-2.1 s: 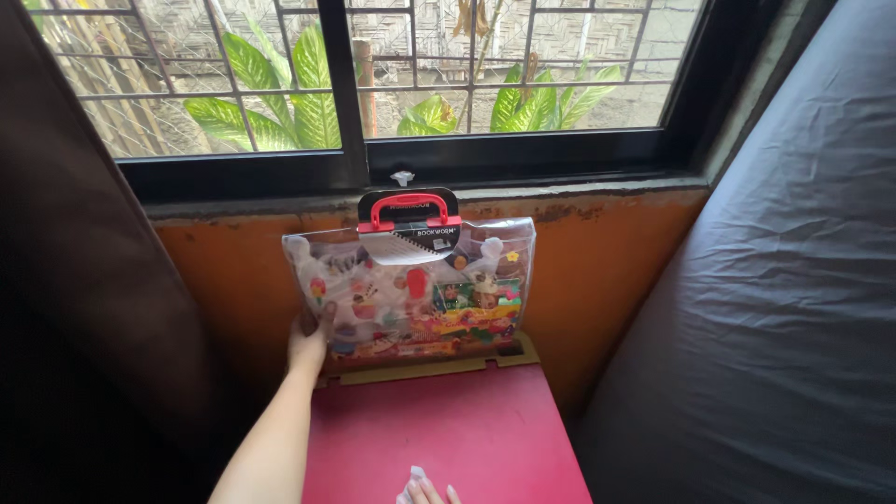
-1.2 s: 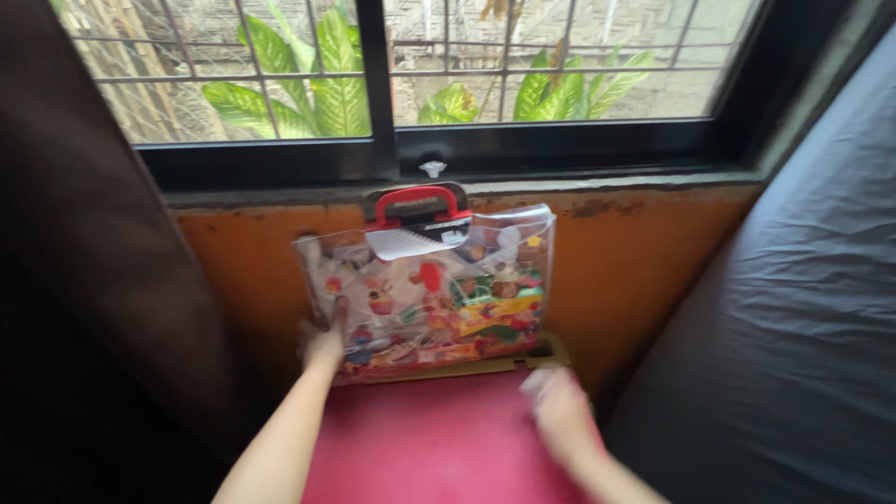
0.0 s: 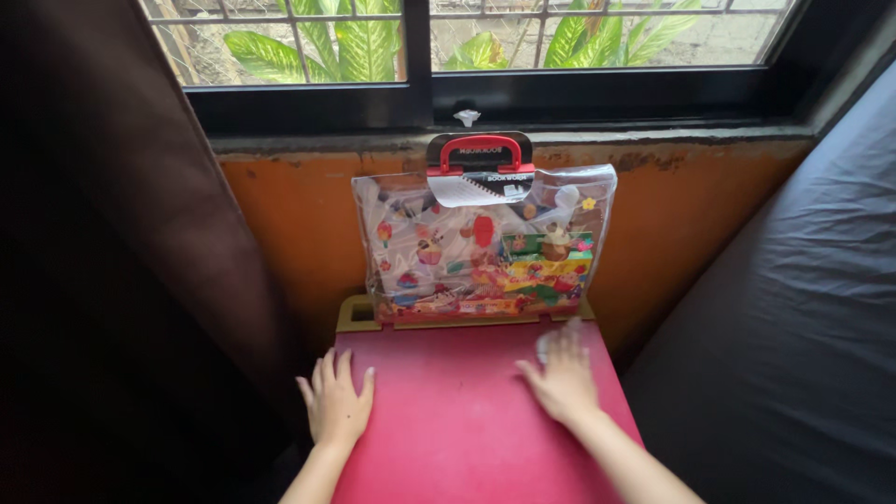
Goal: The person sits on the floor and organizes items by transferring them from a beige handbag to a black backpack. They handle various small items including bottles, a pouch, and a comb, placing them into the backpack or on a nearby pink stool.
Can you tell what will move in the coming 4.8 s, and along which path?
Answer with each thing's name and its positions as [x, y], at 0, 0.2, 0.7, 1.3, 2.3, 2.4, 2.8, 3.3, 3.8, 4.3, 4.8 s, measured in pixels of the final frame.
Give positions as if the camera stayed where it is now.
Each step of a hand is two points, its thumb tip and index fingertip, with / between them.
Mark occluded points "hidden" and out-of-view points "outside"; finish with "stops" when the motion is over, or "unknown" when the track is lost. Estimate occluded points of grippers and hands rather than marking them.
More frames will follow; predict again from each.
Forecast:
white wipe: [550, 344] [486, 340] [415, 404] [475, 403] [423, 427] [390, 440] [521, 359] [544, 347] [575, 322] [594, 321] [594, 321]
left hand: [370, 371]/[343, 352] [342, 364]/[338, 355] [344, 358]/[339, 354] [356, 359]/[344, 355] [358, 356]/[344, 353] [356, 356]/[343, 351] [351, 363]/[339, 359] [347, 367]/[339, 355] [354, 367]/[341, 355] [399, 350]/[361, 326] [630, 367]/[664, 317]
right hand: [521, 366]/[553, 331] [438, 381]/[472, 332] [402, 455]/[412, 403] [434, 456]/[474, 400] outside/[416, 426] outside/[372, 446] [494, 394]/[508, 357] [552, 373]/[540, 341] [585, 330]/[590, 313] [653, 330]/[632, 316] [624, 345]/[593, 330]

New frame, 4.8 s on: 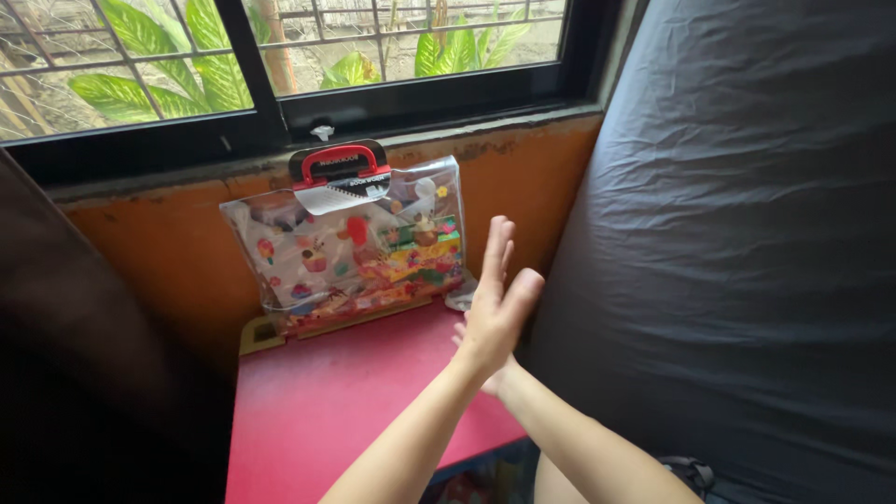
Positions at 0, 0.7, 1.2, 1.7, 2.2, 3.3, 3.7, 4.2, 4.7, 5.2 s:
beige handbag: hidden outside outside outside outside [715, 382] [480, 361] [273, 400] [268, 390] [275, 374]
left hand: [480, 324]/[499, 278] [488, 335]/[502, 307] [584, 360]/[605, 317] [634, 394]/[663, 346] [598, 374]/[617, 326] [556, 391]/[554, 314] [485, 417]/[512, 356] [316, 411]/[311, 359] [325, 412]/[326, 348] [525, 389]/[559, 333]
right hand: [485, 310]/[465, 305] [651, 267]/[606, 260] [790, 411]/[755, 405] outside [766, 455]/[789, 456] [866, 76]/[832, 80] outside [102, 170]/[89, 142] [331, 220]/[319, 191] [652, 363]/[644, 346]

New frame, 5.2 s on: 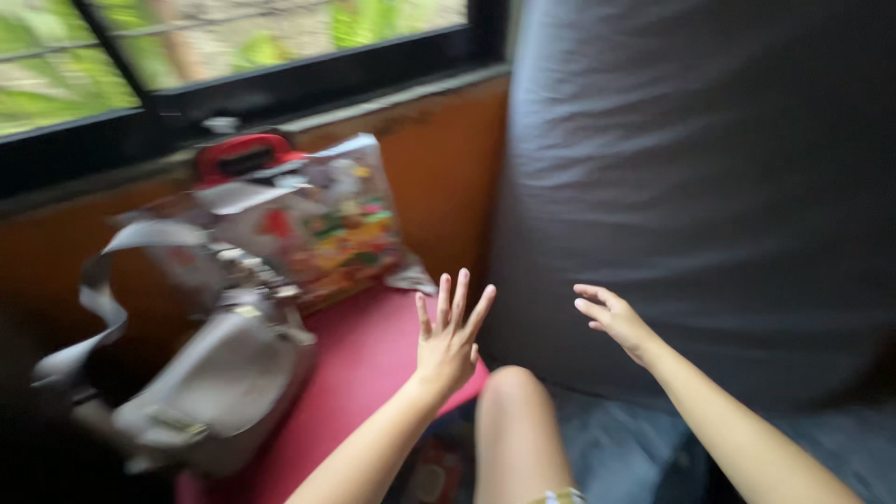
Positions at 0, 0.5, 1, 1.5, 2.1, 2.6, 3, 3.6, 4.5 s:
black backpack: [737, 468] [737, 468] [768, 488] [749, 483] [642, 318] [437, 250] [305, 337] [292, 341] [317, 339]
left hand: [470, 346]/[489, 288] [569, 370]/[594, 314] [566, 382]/[583, 323] [540, 367]/[551, 305] [459, 359]/[446, 297] [417, 394]/[360, 326] [385, 408]/[287, 352] [347, 323]/[247, 324] [274, 385]/[207, 307]
right hand: [581, 303]/[576, 290] [728, 463]/[767, 446] outside [748, 455]/[829, 434] [698, 231]/[761, 154] [479, 107]/[521, 24] [364, 248]/[375, 173] [383, 289]/[365, 220] [383, 345]/[385, 337]

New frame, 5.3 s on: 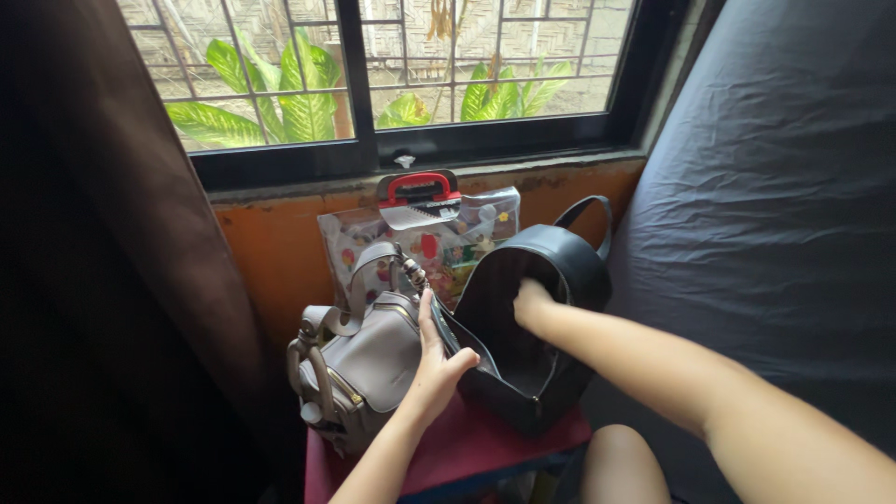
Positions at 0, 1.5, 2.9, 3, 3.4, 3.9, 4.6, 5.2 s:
small blue bottle with white cap: hidden hidden [294, 408] [291, 407] [256, 415] [236, 468] [275, 437] [401, 433]
small shiny trinket: hidden hidden hidden hidden hidden hidden [317, 392] [438, 413]
left hand: [473, 357]/[425, 287] [472, 359]/[415, 311] [303, 410]/[289, 396] [301, 408]/[289, 396] [235, 398]/[243, 386] [233, 417]/[233, 428] [312, 415]/[299, 414] [422, 420]/[414, 413]
right hand: [531, 321]/[532, 317] [468, 321]/[466, 324] [359, 445]/[357, 442] [343, 466]/[337, 448] [337, 459]/[326, 442] [309, 447]/[307, 428] [329, 389]/[324, 380] [444, 398]/[436, 401]

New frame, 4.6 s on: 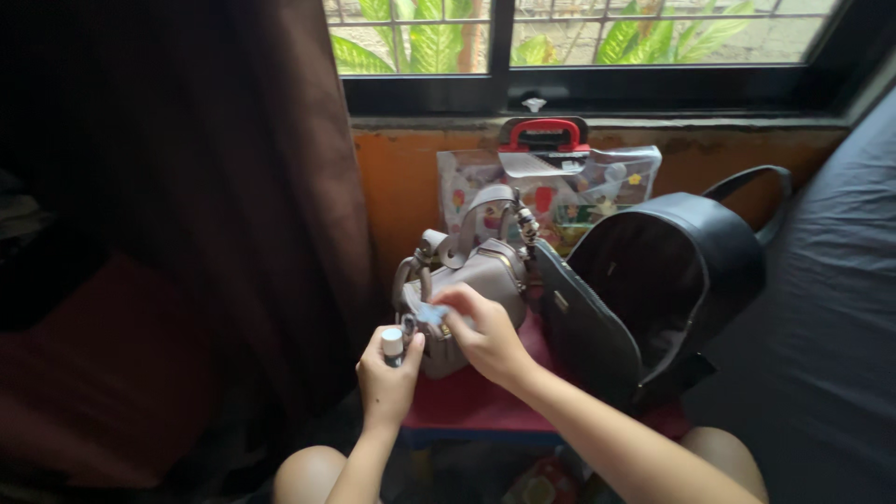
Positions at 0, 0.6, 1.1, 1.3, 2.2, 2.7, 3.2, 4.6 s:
small blue bottle with white cap: [392, 347] [498, 376] [510, 390] [538, 373] [620, 296] [575, 291] [563, 305] [563, 305]
small shiny trinket: [431, 316] [530, 367] [549, 371] [559, 373] [630, 296] [606, 282] [586, 271] hidden
left hand: [422, 336]/[410, 333] [519, 369]/[509, 361] [485, 347]/[510, 339] [520, 356]/[515, 308] [565, 313]/[537, 245] [561, 325]/[548, 254] [563, 322]/[544, 256] [466, 350]/[489, 272]
right hand: [443, 317]/[438, 308] [538, 355]/[528, 355] [527, 370]/[525, 371] [527, 374]/[530, 359] [604, 289]/[614, 279] [558, 295]/[575, 285] [569, 288]/[566, 261] [500, 397]/[490, 369]

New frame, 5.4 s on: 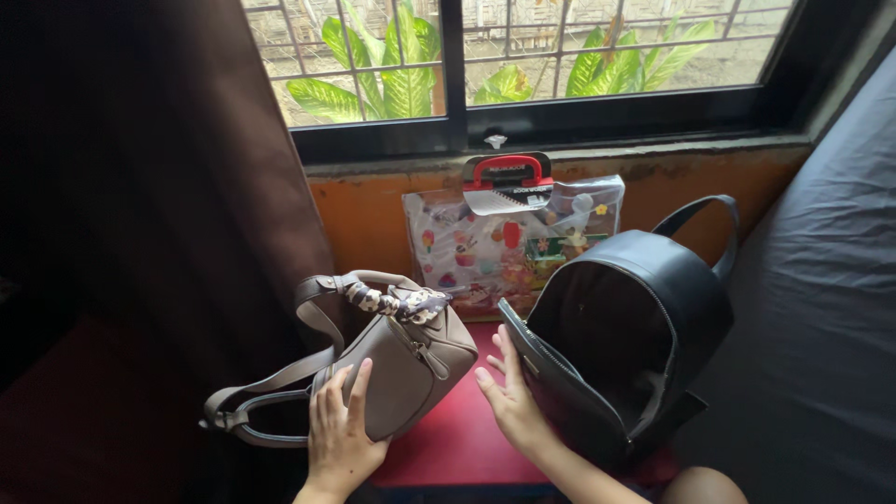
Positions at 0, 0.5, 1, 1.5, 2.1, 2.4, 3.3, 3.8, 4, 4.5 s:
beige handbag: [395, 367] [416, 348] [424, 364] [418, 369] [418, 377] [409, 372] [411, 375] [420, 369] stops
black backpack: [619, 347] [605, 344] [613, 344] [613, 344] [613, 344] [613, 344] [613, 344] [613, 344] [613, 344] [631, 323]
pink spray bottle with purple cap: hidden hidden hidden [457, 371] [462, 376] [465, 379] [426, 355] [612, 287] [618, 323] [603, 331]
left hand: [387, 431]/[367, 355] [412, 378]/[437, 342] [425, 310]/[417, 321] [364, 237]/[372, 250] [388, 301]/[381, 285] [426, 372]/[428, 359] [469, 452]/[444, 402] [554, 409]/[576, 349] [550, 401]/[562, 376] [565, 412]/[563, 377]
right hand: [478, 375]/[504, 329] [468, 385]/[494, 345] [447, 411]/[455, 354] [436, 453]/[417, 414] [454, 410]/[444, 389] [459, 384]/[465, 368] [446, 328]/[447, 310] [671, 251]/[656, 239] [665, 301]/[639, 279] [624, 310]/[611, 287]

